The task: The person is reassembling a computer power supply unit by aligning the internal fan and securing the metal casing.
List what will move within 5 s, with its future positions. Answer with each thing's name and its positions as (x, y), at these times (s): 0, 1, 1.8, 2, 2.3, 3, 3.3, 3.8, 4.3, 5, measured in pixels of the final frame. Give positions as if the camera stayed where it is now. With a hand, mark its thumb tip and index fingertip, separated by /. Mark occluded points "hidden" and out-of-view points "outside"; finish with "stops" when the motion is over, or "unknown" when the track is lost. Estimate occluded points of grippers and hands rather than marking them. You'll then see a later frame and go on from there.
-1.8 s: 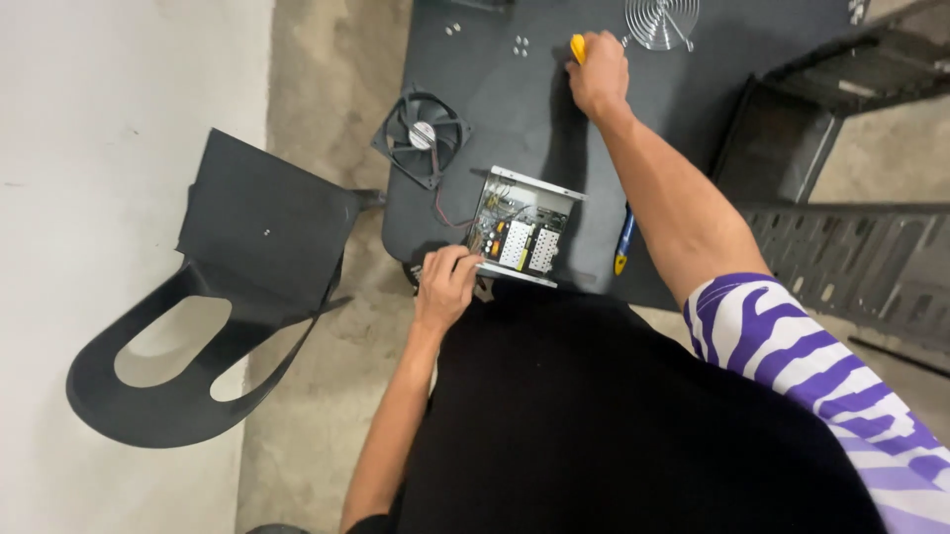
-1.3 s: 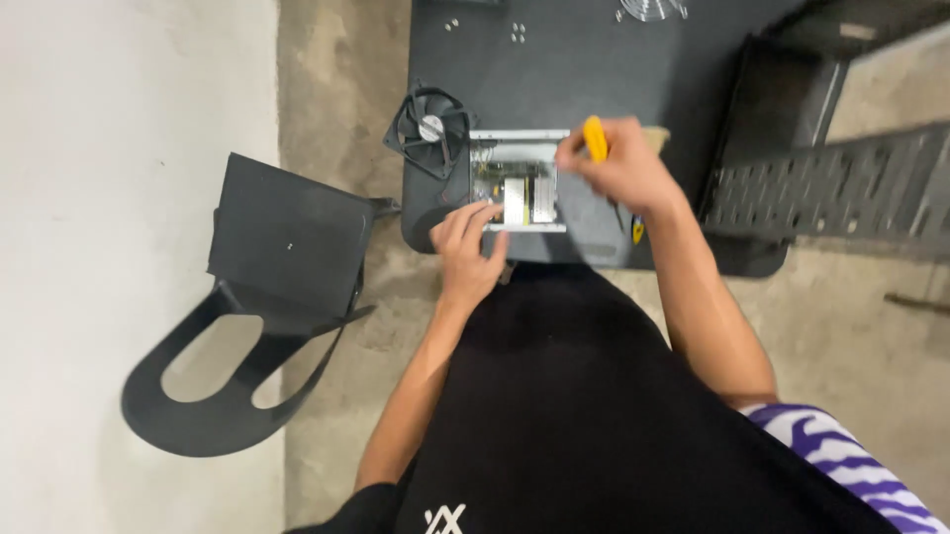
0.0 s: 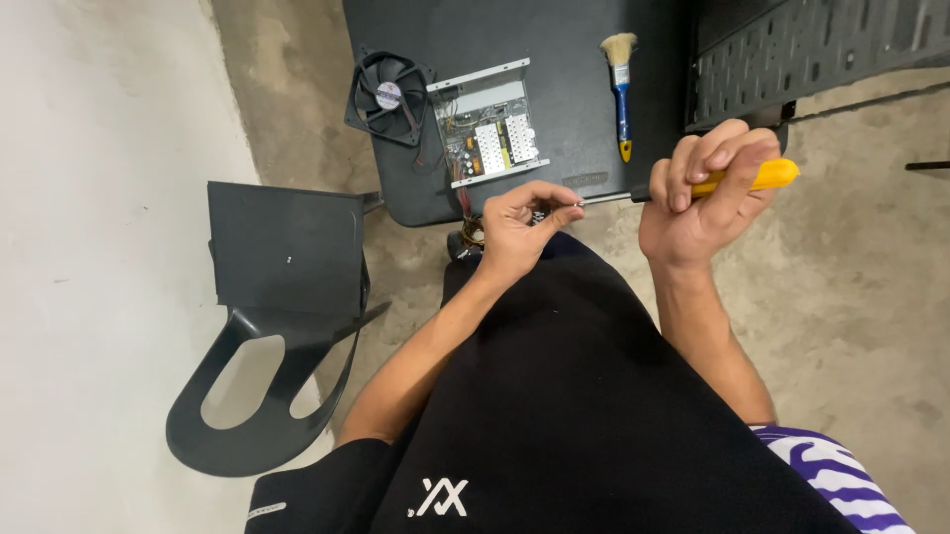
yellow-handled screwdriver: (698, 185) (666, 137) (652, 128) (636, 138) (610, 144) (599, 140) (593, 142) (585, 151) (552, 139) hidden
small silver screw: (579, 203) (575, 141) (583, 123) hidden hidden hidden hidden hidden hidden hidden
left hand: (583, 210)/(577, 201) (579, 144)/(572, 139) (582, 124)/(590, 106) (568, 138)/(578, 128) (549, 141)/(560, 141) (537, 139)/(553, 138) (536, 141)/(552, 142) (537, 140)/(559, 141) (538, 155)/(549, 112) (542, 158)/(543, 124)
right hand: (765, 148)/(712, 169) (731, 123)/(692, 140) (678, 118)/(670, 120) (647, 129)/(643, 128) (616, 137)/(612, 138) (594, 134)/(594, 134) (586, 139)/(590, 137) (571, 149)/(576, 144) (532, 155)/(551, 137) (537, 154)/(537, 144)

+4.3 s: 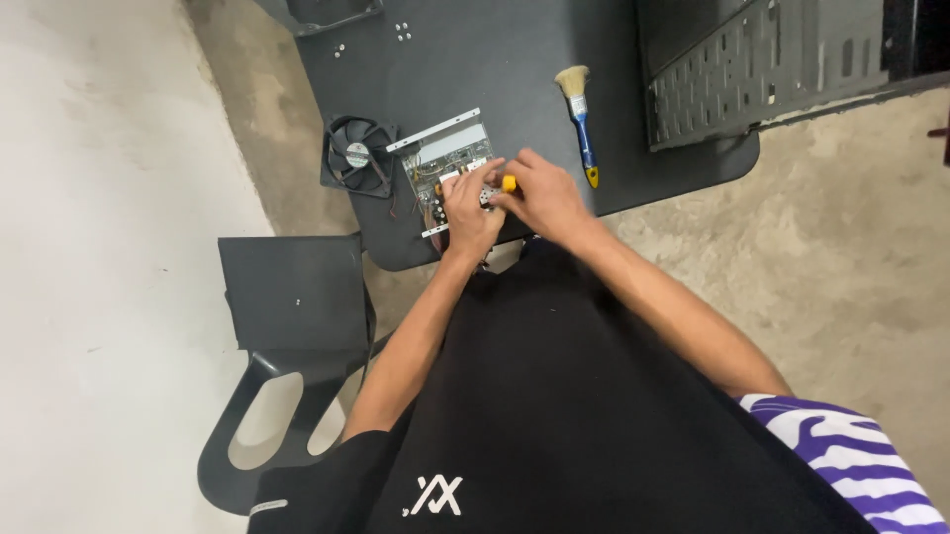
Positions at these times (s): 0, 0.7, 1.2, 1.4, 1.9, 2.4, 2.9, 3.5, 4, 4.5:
power supply base with circuit board: (450, 169) (447, 181) (443, 192) (442, 194) (445, 187) (443, 187) (442, 183) (445, 184) stops
left hand: (501, 196)/(502, 159) (503, 200)/(498, 171) (507, 201)/(495, 182) (515, 210)/(502, 207) (511, 203)/(503, 204) (516, 203)/(502, 180) (516, 202)/(508, 200) (518, 198)/(508, 181) (511, 195)/(505, 171) (504, 227)/(467, 132)

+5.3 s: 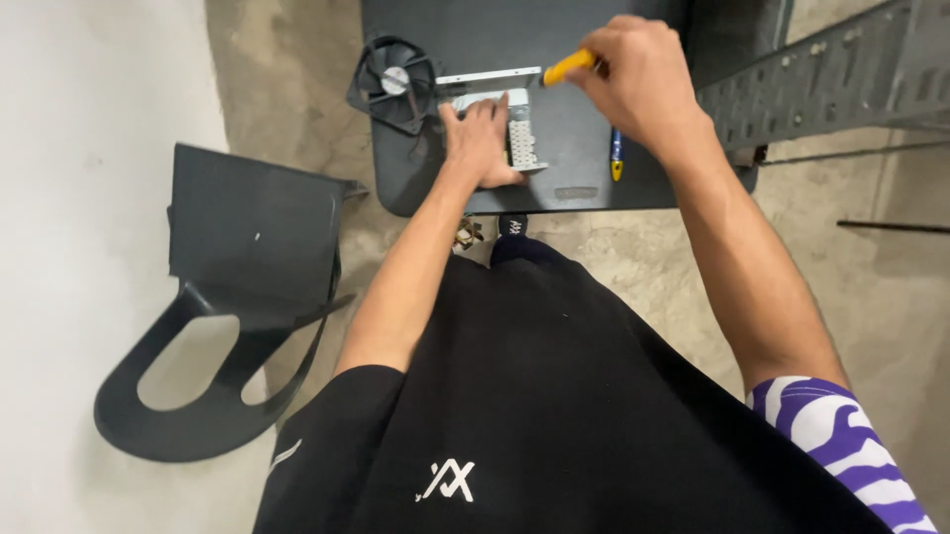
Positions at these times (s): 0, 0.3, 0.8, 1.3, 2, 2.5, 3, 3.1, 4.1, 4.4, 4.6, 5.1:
yellow-handled screwdriver: (561, 70) (468, 85) (438, 98) (443, 100) (443, 103) (444, 112) (442, 118) hidden hidden hidden hidden hidden
left hand: (533, 179)/(503, 90) (525, 182)/(504, 101) (515, 184)/(514, 124) (515, 186)/(514, 124) (515, 188)/(513, 130) (512, 188)/(519, 125) (511, 184)/(516, 127) (512, 183)/(517, 127) (515, 183)/(515, 136) stops
right hand: (568, 72)/(586, 57) (484, 82)/(491, 64) (457, 91)/(471, 85) (461, 93)/(470, 81) (463, 95)/(467, 82) (460, 106)/(473, 93) (452, 112)/(455, 91) (445, 110)/(468, 102) (455, 104)/(451, 100) (465, 91)/(465, 105) (459, 87)/(452, 97) (456, 92)/(447, 98)

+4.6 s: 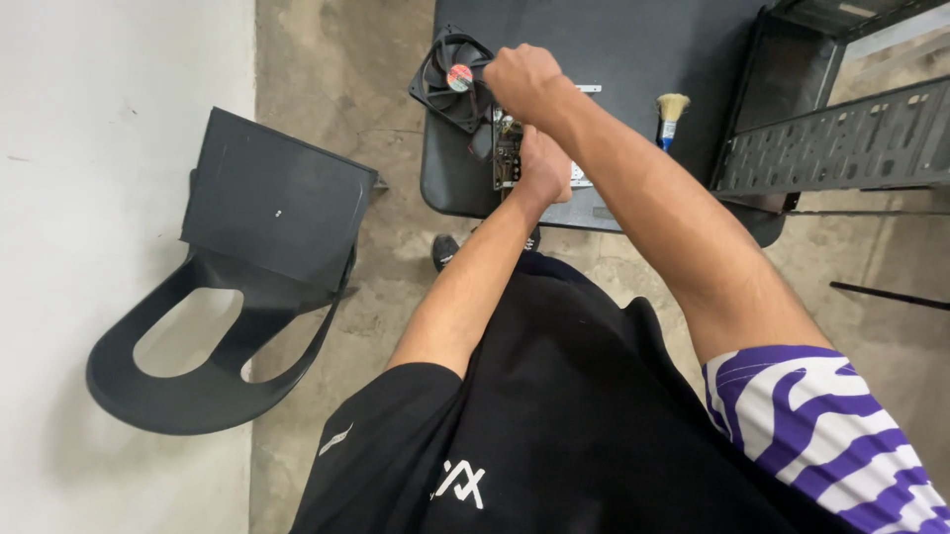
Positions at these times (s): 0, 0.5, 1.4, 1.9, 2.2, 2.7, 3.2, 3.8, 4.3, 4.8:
yellow-handled screwdriver: hidden hidden (652, 104) (644, 144) (669, 95) stops
black cooling fan: (459, 77) (459, 77) (459, 77) (450, 89) (476, 115) (546, 130) (557, 136) stops
left hand: (557, 190)/(562, 147) (560, 185)/(561, 147) (511, 117)/(499, 83) (436, 107)/(415, 107) (497, 144)/(476, 147) (527, 146)/(491, 124) (518, 153)/(511, 135) outside outside outside/(505, 21)
right hand: (517, 86)/(508, 95) (514, 90)/(503, 95) (655, 115)/(655, 120) (616, 175)/(632, 159) (588, 144)/(593, 142) (585, 134)/(585, 113) (583, 145)/(587, 127) (613, 160)/(618, 145) (634, 218)/(635, 212) (685, 64)/(623, 53)

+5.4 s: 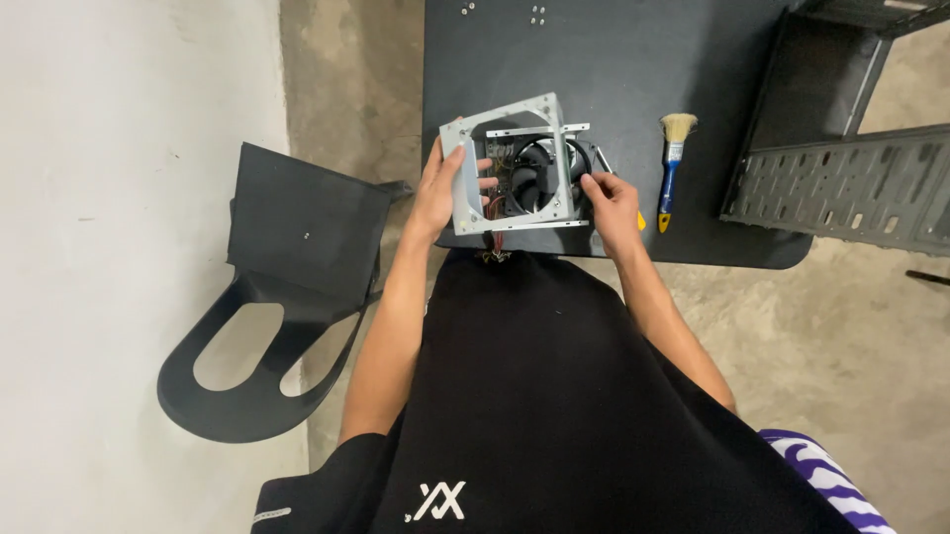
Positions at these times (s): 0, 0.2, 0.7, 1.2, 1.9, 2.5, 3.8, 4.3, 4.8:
black cooling fan: (546, 177) (549, 175) (543, 171) (539, 177) (527, 189) (523, 188) (537, 185) stops
grey metal cover with fan opening: (506, 165) (506, 171) (509, 166) (516, 164) (519, 168) (526, 188) (539, 183) stops
left hand: (462, 145)/(459, 124) (465, 147)/(462, 122) (464, 147)/(458, 128) (467, 148)/(460, 133) (476, 141)/(459, 126) (499, 156)/(500, 108) (551, 147)/(557, 122) (544, 137)/(547, 124) (558, 131)/(572, 140)
right hand: (586, 175)/(583, 178) (588, 166)/(586, 169) (587, 159)/(577, 165) (586, 175)/(548, 169) (587, 225)/(537, 179) (537, 210)/(533, 190) (564, 216)/(555, 188) (588, 236)/(555, 179) (577, 222)/(550, 176)

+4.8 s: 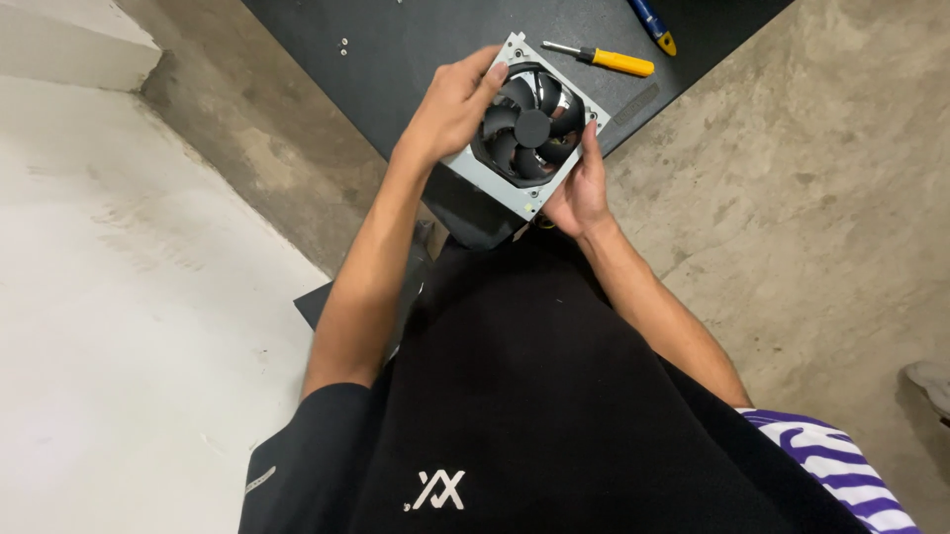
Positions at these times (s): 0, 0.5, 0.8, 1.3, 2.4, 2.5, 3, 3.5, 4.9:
left hand: (505, 63)/(522, 58) (516, 53)/(494, 82) (513, 55)/(497, 85) (512, 55)/(512, 81) (518, 65)/(523, 77) (515, 63)/(508, 88) (582, 168)/(517, 48) (584, 174)/(515, 47) (565, 127)/(479, 29)
right hand: (592, 122)/(530, 107) (617, 122)/(532, 100) (615, 126)/(528, 104) (615, 130)/(536, 106) (588, 128)/(534, 116) (584, 127)/(536, 115) (583, 127)/(532, 110) (575, 131)/(531, 116) (592, 130)/(557, 110)

